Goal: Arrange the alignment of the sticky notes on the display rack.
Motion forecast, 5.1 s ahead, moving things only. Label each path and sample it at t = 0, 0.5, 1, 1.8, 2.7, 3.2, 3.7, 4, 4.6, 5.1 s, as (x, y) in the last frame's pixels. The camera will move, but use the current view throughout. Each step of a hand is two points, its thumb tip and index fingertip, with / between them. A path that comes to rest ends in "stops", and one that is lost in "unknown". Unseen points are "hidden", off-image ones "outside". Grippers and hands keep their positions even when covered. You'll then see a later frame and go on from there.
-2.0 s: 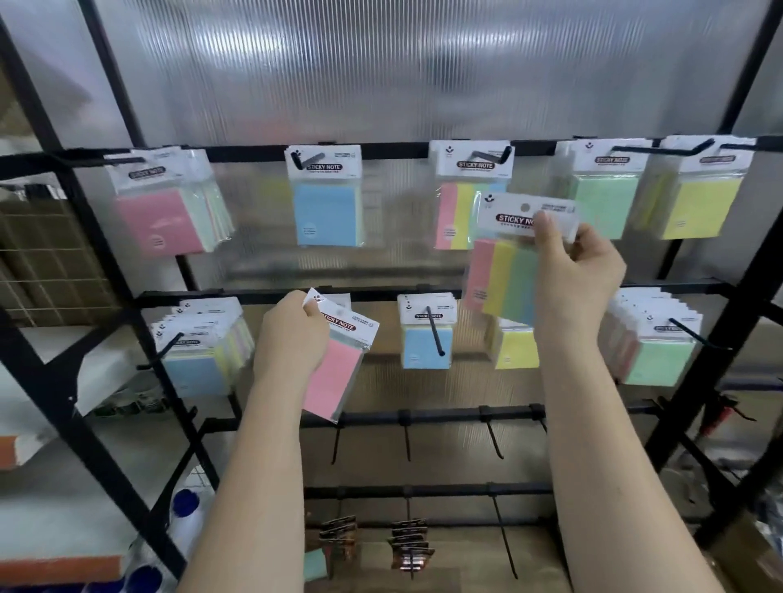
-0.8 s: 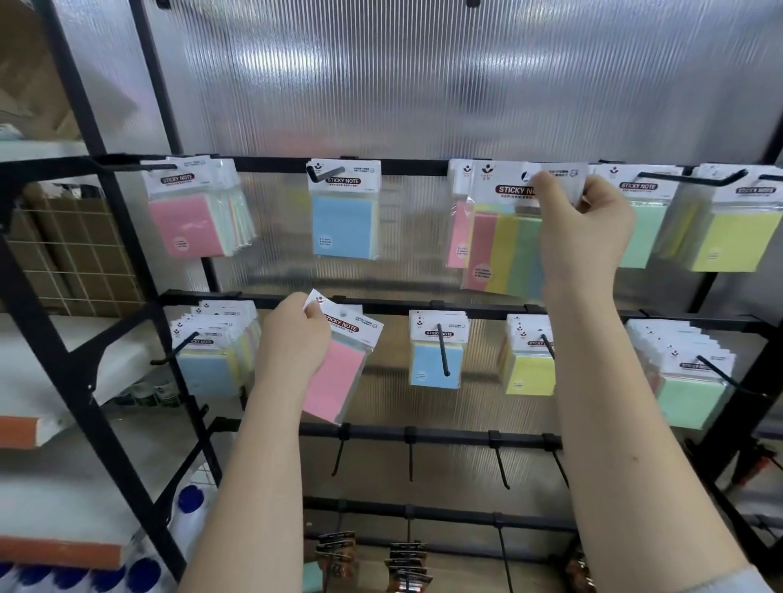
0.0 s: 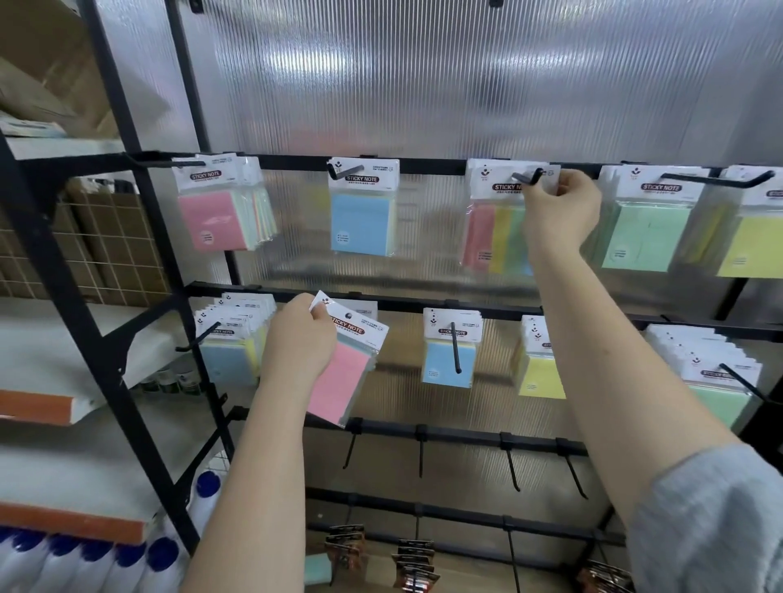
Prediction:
pink sticky note pack: (341, 361) (300, 350) (191, 307) (137, 211) (189, 205) (203, 204) stops
blue sticky note pack: hidden (359, 338) (359, 338) (359, 338) (359, 338) (359, 338) (357, 339) (346, 341) (342, 374) (351, 386)
left hand: (311, 303)/(316, 324) (268, 295)/(271, 315) (156, 246)/(172, 263) (87, 146)/(112, 166) (164, 169)/(166, 173) (185, 164)/(173, 177) (184, 235)/(179, 234) (188, 307)/(192, 306) (198, 324)/(201, 321) (210, 346)/(208, 356)
right hand: (531, 172)/(535, 183) (524, 243)/(543, 236) (407, 299)/(406, 285) (339, 336)/(333, 339) (359, 324)/(370, 317) (364, 329)/(382, 320) (363, 328)/(382, 321) (350, 330)/(345, 346) (352, 336)/(345, 355) (346, 328)/(343, 351)

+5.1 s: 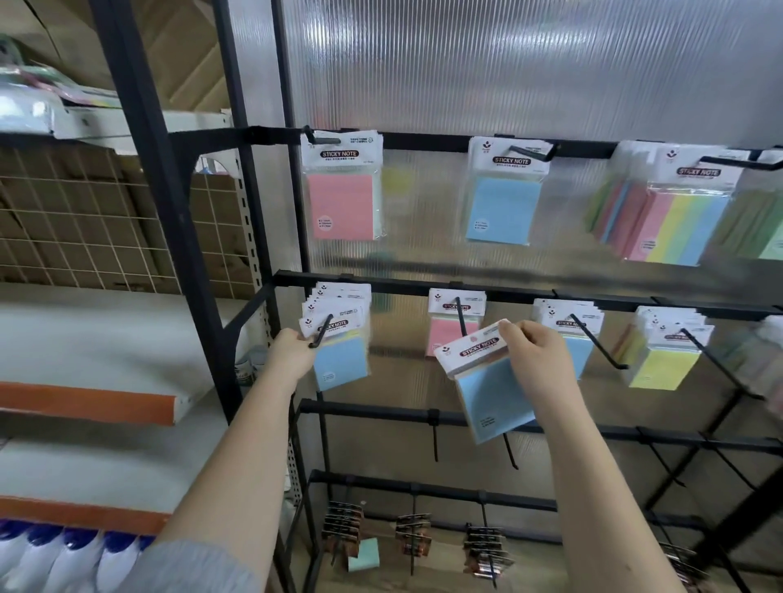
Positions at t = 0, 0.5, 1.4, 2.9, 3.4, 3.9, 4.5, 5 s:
blue sticky note pack: (492, 383) (489, 392) (611, 357) (663, 374) (668, 363) (662, 345) (612, 331) (578, 235)
blue sticky note pack: (336, 350) (320, 375) (453, 313) (673, 206) (627, 191) (632, 178) stops
left hand: (320, 340)/(317, 351) (290, 329)/(299, 343) (401, 249)/(403, 284) (514, 153)/(501, 190) (502, 157)/(495, 173) (475, 166)/(463, 168) (414, 301)/(429, 298) (377, 347)/(387, 349)
right hand: (504, 322)/(503, 348) (511, 326)/(511, 360) (641, 282)/(621, 313) (695, 303)/(674, 336) (706, 296)/(682, 329) (693, 287)/(680, 319) (620, 286)/(622, 291) (593, 181)/(594, 197)

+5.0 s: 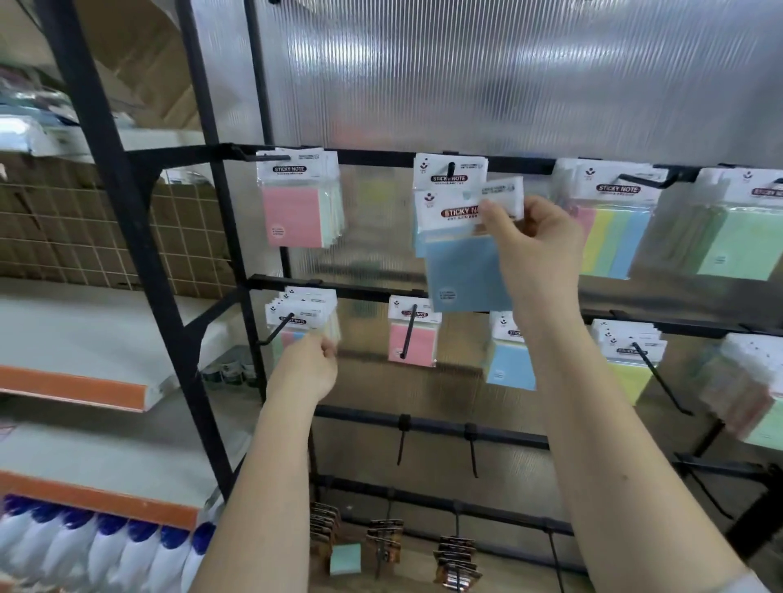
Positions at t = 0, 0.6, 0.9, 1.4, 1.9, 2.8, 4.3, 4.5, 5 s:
blue sticky note pack: (471, 246) (453, 223) (451, 225) (448, 208) stops
blue sticky note pack: (511, 355) (511, 355) (511, 355) (511, 355) (511, 355) (511, 355) (579, 402) (584, 404) (585, 417)
pink sticky note pack: (414, 331) (414, 331) (414, 331) (414, 331) (414, 331) (414, 331) (415, 331) (419, 337) (412, 356)
left hand: (322, 347)/(334, 350) (322, 362)/(328, 366) (324, 357)/(329, 357) (324, 352)/(333, 354) (335, 347)/(346, 352) (386, 327)/(397, 330) (402, 319)/(398, 320) (413, 315)/(407, 328) (397, 328)/(399, 350)
right hand: (484, 197)/(483, 211) (469, 174)/(468, 183) (468, 182)/(466, 194) (469, 171)/(470, 173) (501, 202)/(493, 197) (551, 343)/(545, 343) (611, 357)/(617, 376) (619, 359)/(626, 376) (619, 371)/(620, 391)

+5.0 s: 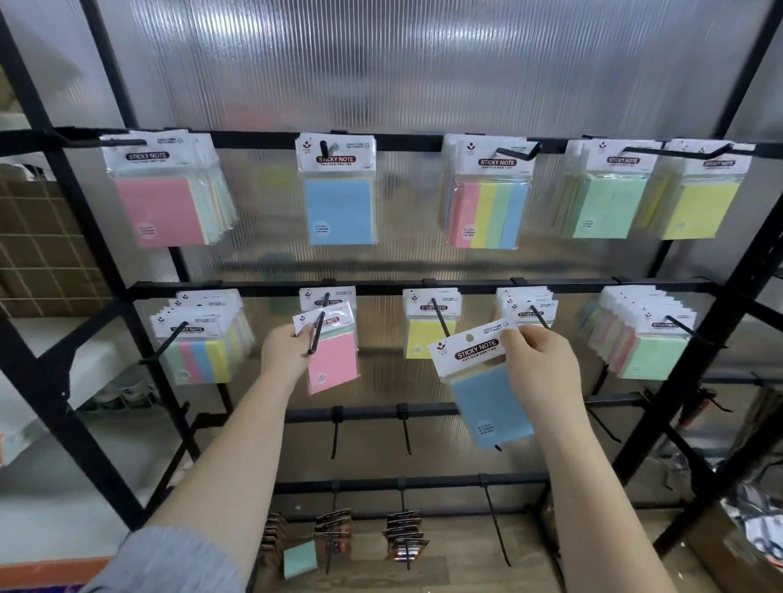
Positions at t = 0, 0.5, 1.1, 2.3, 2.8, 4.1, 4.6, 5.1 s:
blue sticky note pack: (487, 384) (464, 379) (404, 369) (332, 353) (334, 310) (346, 198) (349, 201) (356, 211)
pink sticky note pack: (328, 348) (315, 389) (232, 342) (75, 187) (106, 201) (153, 194) stops
left hand: (309, 322)/(313, 344) (288, 343)/(291, 371) (185, 285)/(200, 310) (5, 101)/(25, 130) (54, 134)/(61, 167) (154, 276)/(149, 269) (175, 314)/(179, 312) (171, 316)/(173, 315)
right hand: (511, 336)/(512, 355) (494, 327)/(495, 347) (430, 317)/(432, 344) (345, 302)/(344, 329) (348, 257)/(347, 284) (338, 117)/(342, 145) (341, 125)/(349, 155) (340, 139)/(346, 155)

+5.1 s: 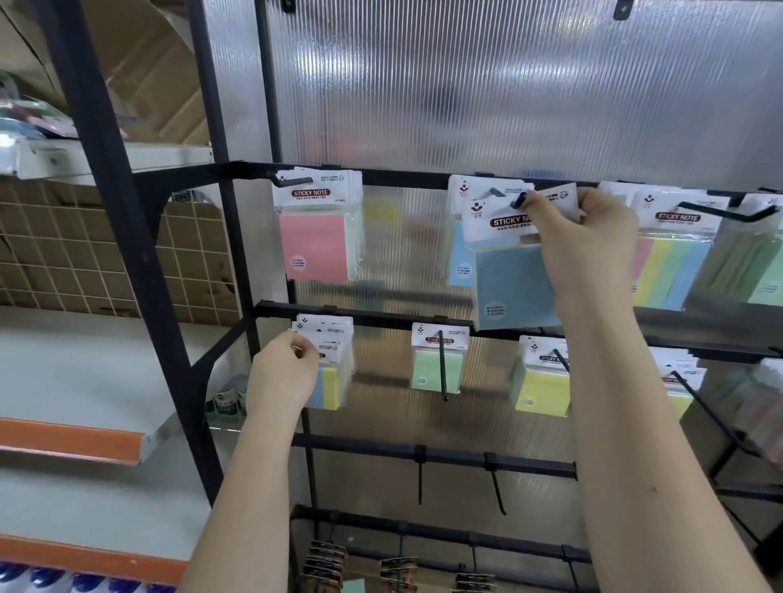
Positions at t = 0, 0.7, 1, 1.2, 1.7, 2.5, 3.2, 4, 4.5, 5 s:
blue sticky note pack: (521, 259) (486, 239) stops
green sticky note pack: (438, 358) (438, 358) (438, 358) (438, 358) (438, 358) (432, 368) (451, 432) (464, 395) (482, 391) (643, 419)
pink, blue and yellow striped sticky note pack: (321, 377) (321, 377) (321, 377) (321, 377) (321, 377) (321, 377) (312, 375) (291, 420) (291, 413) (406, 403)
left hand: (308, 343)/(306, 341) (297, 355)/(299, 352) (299, 353)/(301, 351) (296, 354)/(299, 348) (288, 355)/(290, 351) (275, 364)/(281, 358) (295, 360)/(294, 371) (258, 381)/(270, 403) (265, 355)/(268, 384) (389, 343)/(382, 380)
right hand: (529, 189)/(534, 205) (507, 189)/(522, 212) (523, 194)/(539, 193) (524, 245)/(529, 248) (465, 342)/(472, 337) (447, 360)/(440, 376) (476, 379)/(481, 407) (502, 337)/(517, 391) (521, 348)/(520, 401) (702, 377)/(688, 416)

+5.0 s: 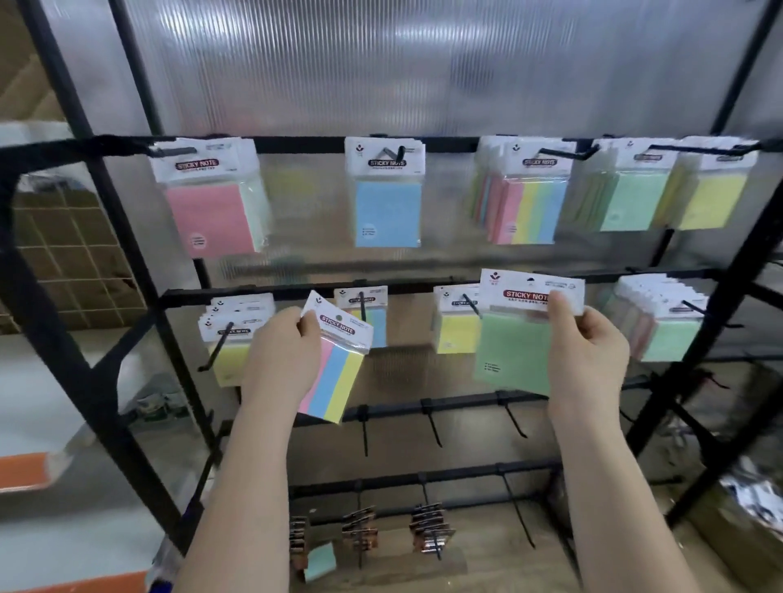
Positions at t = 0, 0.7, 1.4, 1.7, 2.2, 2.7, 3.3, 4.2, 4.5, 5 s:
green sticky note pack: (522, 333) outside outside (753, 199) (758, 197) (696, 197) (626, 190) (640, 188) stops
pink, blue and yellow striped sticky note pack: (329, 359) (579, 362) (625, 357) (625, 353) (637, 342) (638, 339) (641, 311) (644, 197) (624, 200) (567, 191)
left hand: (305, 307)/(302, 342) (526, 307)/(536, 339) (557, 303)/(574, 336) (557, 296)/(575, 330) (565, 283)/(584, 318) (565, 282)/(584, 317) (560, 258)/(577, 301) (571, 149)/(577, 195) (555, 155)/(560, 193) (522, 155)/(521, 184)
right hand: (558, 290)/(549, 321) (782, 245)/outside outside (765, 152)/(774, 169) (772, 144)/outside (711, 145)/(737, 169) (661, 145)/(661, 143) (618, 289)/(614, 269) (608, 307)/(599, 291) (589, 312)/(582, 299)

